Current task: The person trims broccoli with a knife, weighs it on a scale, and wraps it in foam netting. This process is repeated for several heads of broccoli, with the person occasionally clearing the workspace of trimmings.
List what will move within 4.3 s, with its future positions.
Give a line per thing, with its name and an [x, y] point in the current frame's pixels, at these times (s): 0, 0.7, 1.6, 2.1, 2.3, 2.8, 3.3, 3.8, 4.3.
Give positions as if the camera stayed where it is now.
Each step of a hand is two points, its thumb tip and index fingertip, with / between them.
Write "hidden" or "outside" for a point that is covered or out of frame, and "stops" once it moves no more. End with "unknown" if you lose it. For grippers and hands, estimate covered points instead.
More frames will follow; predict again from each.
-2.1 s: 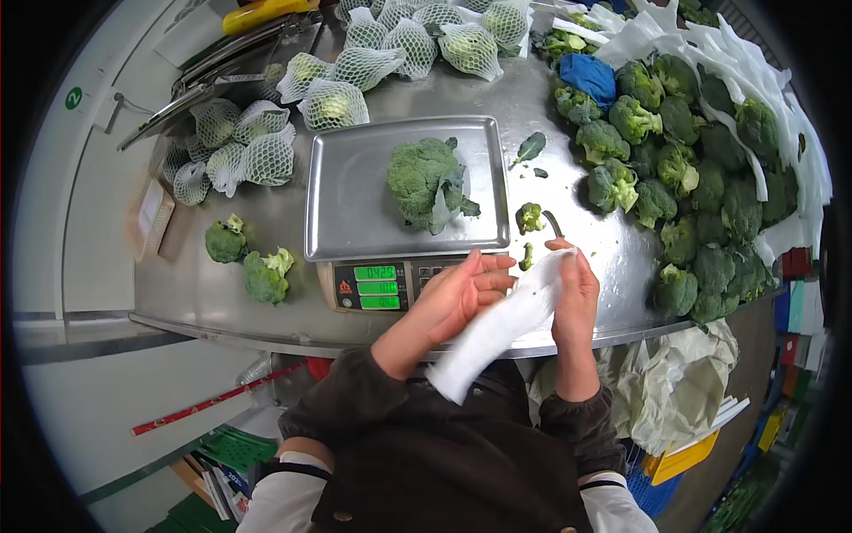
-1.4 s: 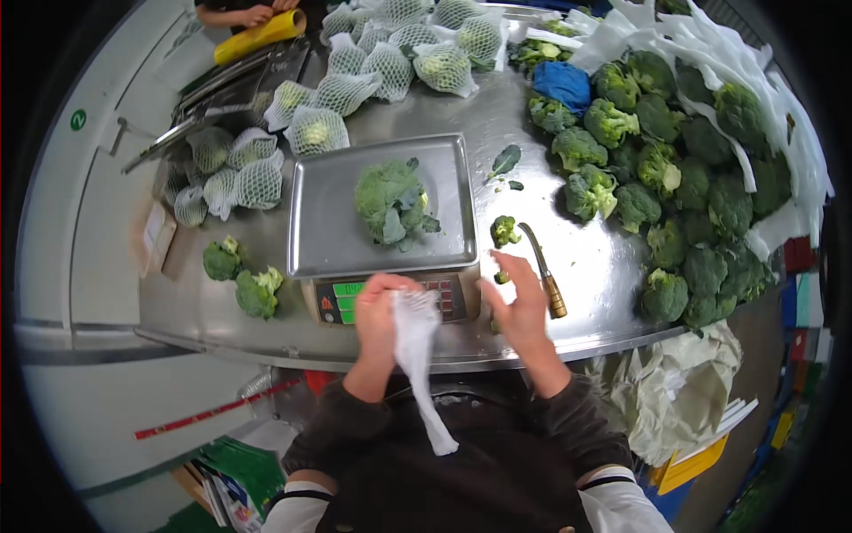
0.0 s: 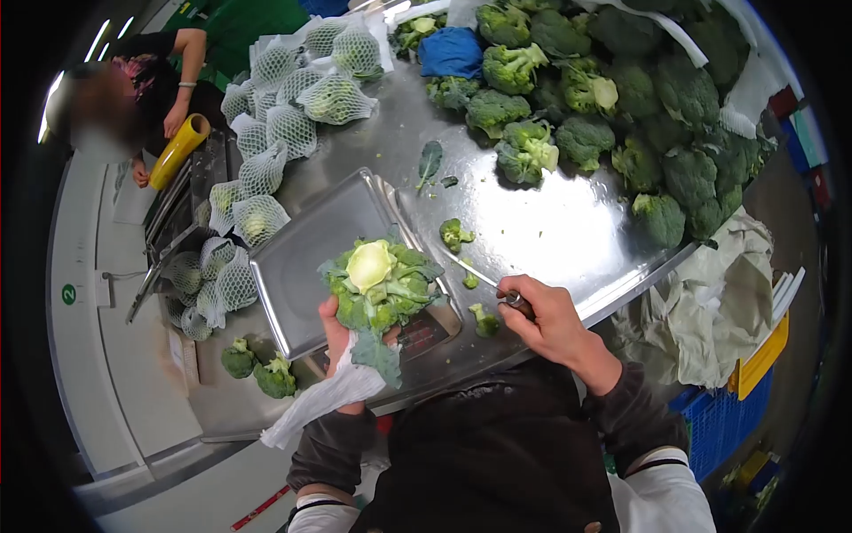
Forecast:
leafy broccoli head: [378, 285] [489, 264] [502, 252] [428, 281] [323, 282] stops
white foam net sleeve: [326, 397] [521, 386] [545, 349] [414, 426] [373, 407] [333, 404] [325, 427] [372, 427] [517, 368]
curved knife with wooden handle: [493, 285] [544, 291] [538, 271] [568, 271] [551, 291] [536, 297] [516, 266] [505, 290] [505, 290]
left hand: [329, 292]/[370, 276] [505, 283]/[471, 257] [522, 261]/[483, 242] [402, 316]/[414, 262] [347, 320]/[302, 267] [320, 326]/[262, 284] [276, 345]/[246, 321] [291, 317]/[344, 279] [462, 306]/[468, 283]
right hand: [506, 310]/[505, 293] [543, 327]/[552, 320] [535, 291]/[543, 292] [562, 280]/[567, 276] [541, 298]/[546, 293] [524, 305]/[530, 301] [528, 291]/[533, 274] [411, 350]/[412, 298] [456, 299]/[456, 290]

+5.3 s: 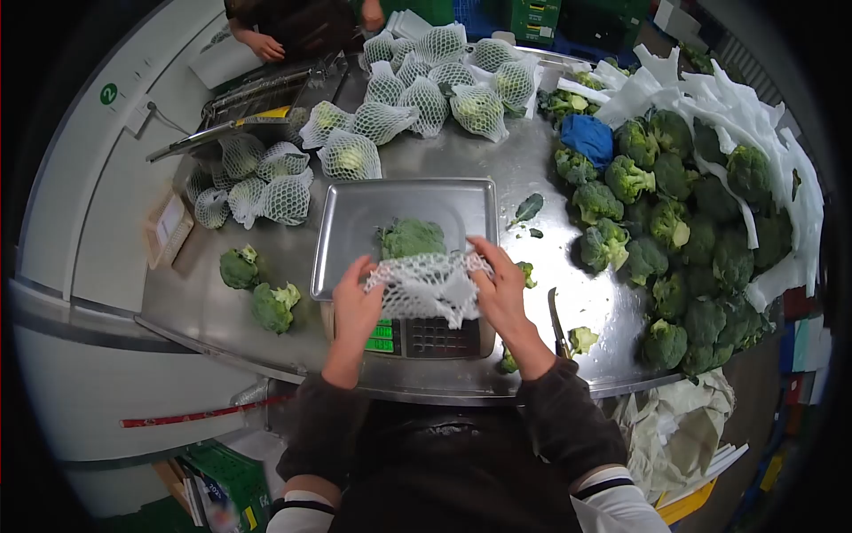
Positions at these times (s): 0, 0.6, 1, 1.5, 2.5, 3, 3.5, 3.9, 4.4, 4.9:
leafy broccoli head: [411, 243] [401, 364] [404, 359] [289, 170] [284, 203] stops
white foam net sleeve: [426, 284] [389, 372] [397, 354] [288, 170] [284, 203] stops
broccoli head: [602, 247] [602, 247] [602, 247] [602, 247] [550, 213] [382, 238] stops
white foam net sleeve: [776, 281] [776, 281] [776, 281] [776, 281] [776, 281] [776, 281] [771, 312] [714, 341] [572, 334] [502, 377]
left hand: [380, 280]/[377, 267] [369, 302]/[412, 310] [367, 330]/[393, 310] [261, 179]/[283, 184] [468, 256]/[451, 207] [396, 262]/[360, 218] [517, 302]/[514, 256] [540, 335]/[540, 323] [579, 335]/[579, 301] [521, 335]/[528, 326]
right hand: [470, 268]/[465, 248] [437, 348]/[417, 354] [451, 353]/[437, 366] [496, 325]/[485, 330] [567, 239]/[583, 215] [717, 241]/[728, 229] [732, 313]/[740, 305] [700, 351]/[715, 355] [579, 352]/[583, 349] [530, 310]/[533, 294]

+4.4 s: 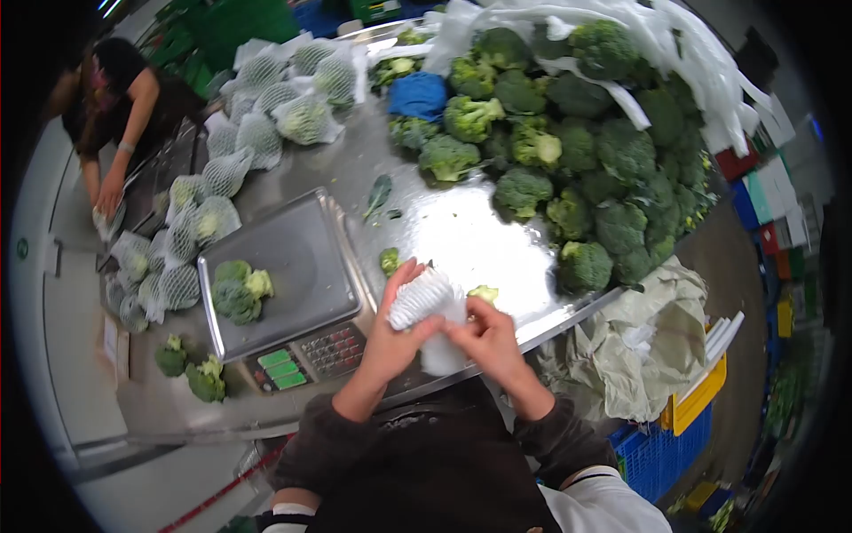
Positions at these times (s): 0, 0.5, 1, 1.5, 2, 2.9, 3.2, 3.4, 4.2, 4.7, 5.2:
broccoli head: [241, 290] [241, 290] [241, 290] [241, 290] [241, 290] [270, 391] [238, 327] [187, 242] hidden hidden hidden
white foam net sleeve: [429, 313] [379, 380] [304, 342] [327, 380] [276, 376] [253, 380] [226, 329] [184, 240] hidden hidden hidden
broccoli head: [603, 49] [603, 49] [603, 49] [603, 49] [603, 49] [603, 49] [603, 49] [436, 296] [294, 269] [246, 280] [246, 281]
white foam net sleeve: [610, 88] [610, 88] [610, 88] [610, 88] [610, 88] [610, 88] [610, 88] [610, 88] [610, 88] [601, 72] [345, 306]
left hand: [434, 313]/[421, 277] [376, 334]/[385, 321] [329, 337]/[329, 322] [284, 352]/[291, 361] [281, 373]/[303, 364] [222, 357]/[251, 340] [206, 332]/[222, 306] [159, 268]/[169, 249] [290, 293]/[277, 262] [253, 299]/[214, 267] [317, 288]/[318, 277]
right hand: [447, 328]/[454, 322] [372, 308]/[373, 289] [320, 323]/[317, 314] [306, 331]/[302, 330] [277, 297]/[266, 306] [287, 310]/[263, 324] [286, 356]/[279, 362] [376, 307]/[383, 267] [304, 335]/[319, 274] [638, 100]/[648, 76] [375, 366]/[373, 347]

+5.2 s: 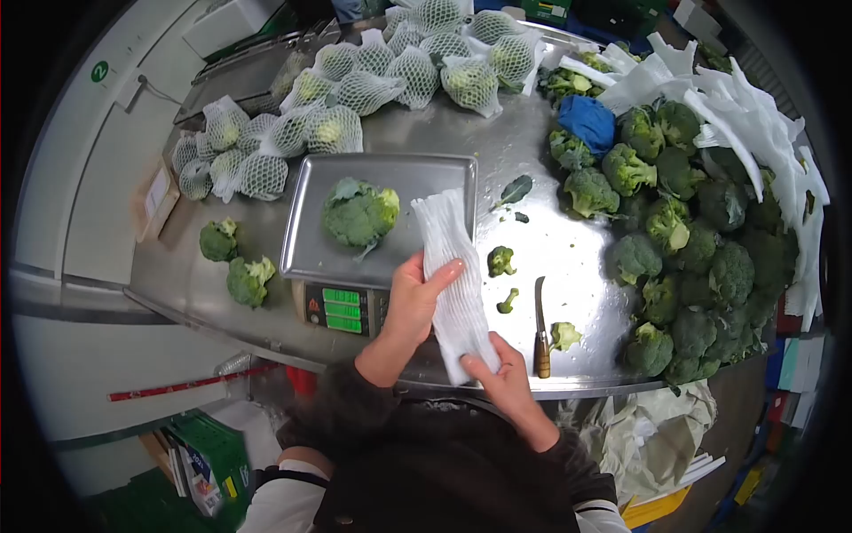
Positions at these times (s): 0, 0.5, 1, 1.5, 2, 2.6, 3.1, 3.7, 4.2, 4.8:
broccoli head: [359, 213] [359, 213] [359, 213] [359, 213] [359, 213] [353, 316] [313, 266] [239, 137] stops
white foam net sleeve: [455, 286] [457, 354] [411, 353] [425, 274] [352, 248] [338, 324] [303, 264] [239, 137] stops
broccoli head: [647, 350] [647, 350] [647, 350] [647, 350] [647, 350] [647, 350] [647, 350] [652, 350] [589, 312] [365, 205]
left hand: [457, 263]/[459, 251] [463, 316]/[481, 327] [404, 282]/[424, 281] [324, 255]/[333, 252] [320, 244]/[329, 239] [322, 286]/[362, 282] [290, 258]/[313, 243] [228, 136]/[221, 140] [347, 213]/[353, 188] [372, 226]/[353, 171]
right hand: [466, 360]/[468, 340] [514, 284]/[509, 265] [456, 272]/[455, 258] [445, 259]/[432, 252] [370, 227]/[368, 211] [393, 272]/[369, 291] [366, 304]/[345, 300] [608, 314]/[637, 301] [614, 329]/[608, 318] [736, 206]/[747, 188]

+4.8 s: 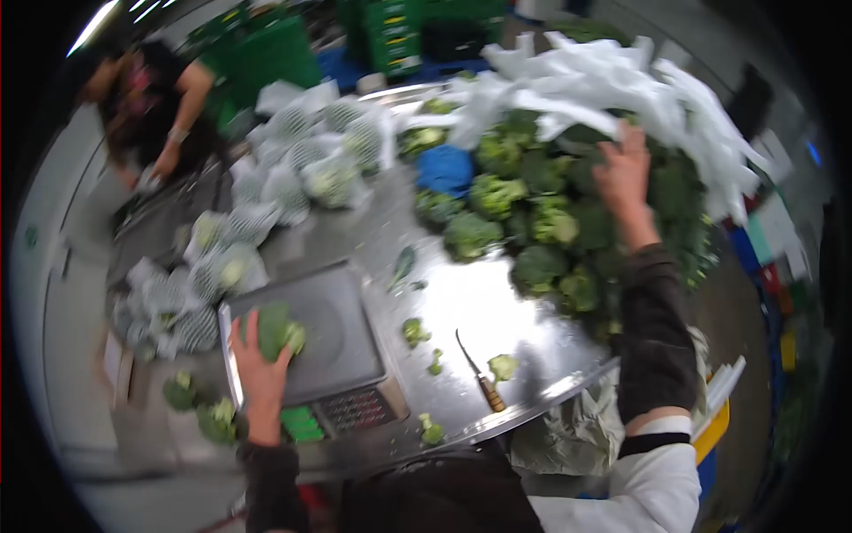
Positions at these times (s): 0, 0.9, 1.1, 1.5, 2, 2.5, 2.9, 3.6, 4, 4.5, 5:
broccoli head: [276, 333] [268, 340] [268, 340] [268, 340] [268, 340] [218, 408] [260, 419] [194, 222] [126, 196] stops
white foam net sleeve: [570, 113] [369, 435] [385, 453] [321, 436] [205, 395] [112, 454] [204, 428] [194, 220] [126, 196] stops
large broccoli head: [633, 228] [633, 228] [633, 228] [633, 228] [633, 228] [633, 228] [633, 228] [633, 228] [630, 225] [401, 354] [259, 335]
left hand: [285, 350]/[252, 312] [375, 390]/[389, 387] [368, 390]/[363, 367] [282, 387]/[286, 384] [246, 391]/[248, 383] [208, 400]/[237, 380] [255, 410]/[276, 384] [174, 259]/[183, 252] [228, 301]/[236, 290] [408, 391]/[386, 323] [268, 359]/[225, 335]
right hand: [605, 169]/[608, 146] [410, 348]/[410, 330] [379, 380]/[371, 364] [337, 391]/[336, 379] [290, 361]/[285, 353] [258, 407]/[250, 402] [331, 393]/[318, 404] [521, 279]/[532, 262] [622, 249]/[648, 211] [423, 383]/[419, 304] [741, 172]/[768, 166]

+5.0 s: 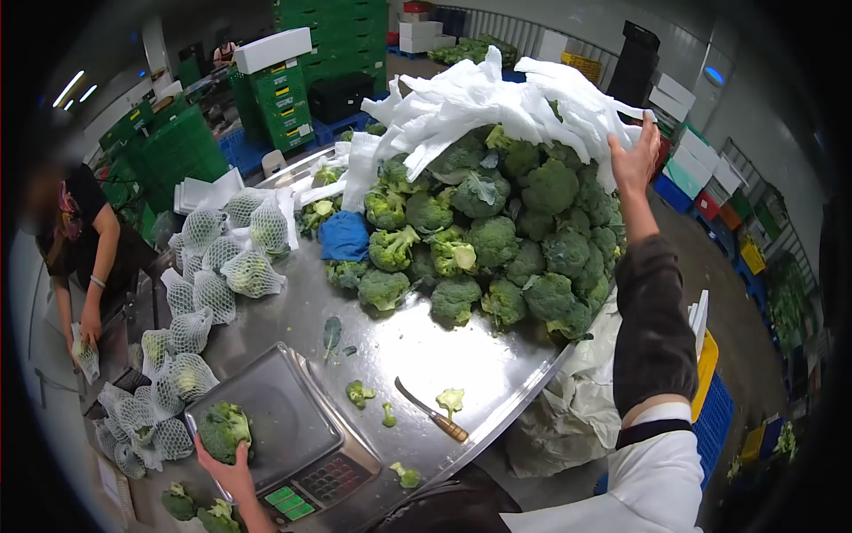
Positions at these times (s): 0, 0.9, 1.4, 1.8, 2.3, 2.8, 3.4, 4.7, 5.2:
large broccoli head: [224, 432] [226, 421] [226, 421] [226, 421] [226, 421] [226, 421] [289, 498] [88, 393] hidden
white foam net sleeve: [628, 127] [349, 380] [368, 484] [370, 498] [339, 502] [231, 436] [283, 500] [88, 391] hidden
left hand: [238, 450]/[195, 438] [365, 424]/[341, 398] [370, 464]/[372, 451] [338, 444]/[338, 427] [257, 466]/[267, 464] [203, 453]/[209, 450] [248, 481]/[269, 467] [88, 405]/[91, 399] [94, 366]/[85, 357]
right hand: [619, 134]/[647, 114] [418, 396]/[411, 386] [355, 432]/[345, 413] [343, 443]/[333, 431] [302, 466]/[300, 471] [229, 405]/[228, 392] [280, 442]/[273, 457] [254, 438]/[253, 428] [294, 417]/[293, 411]

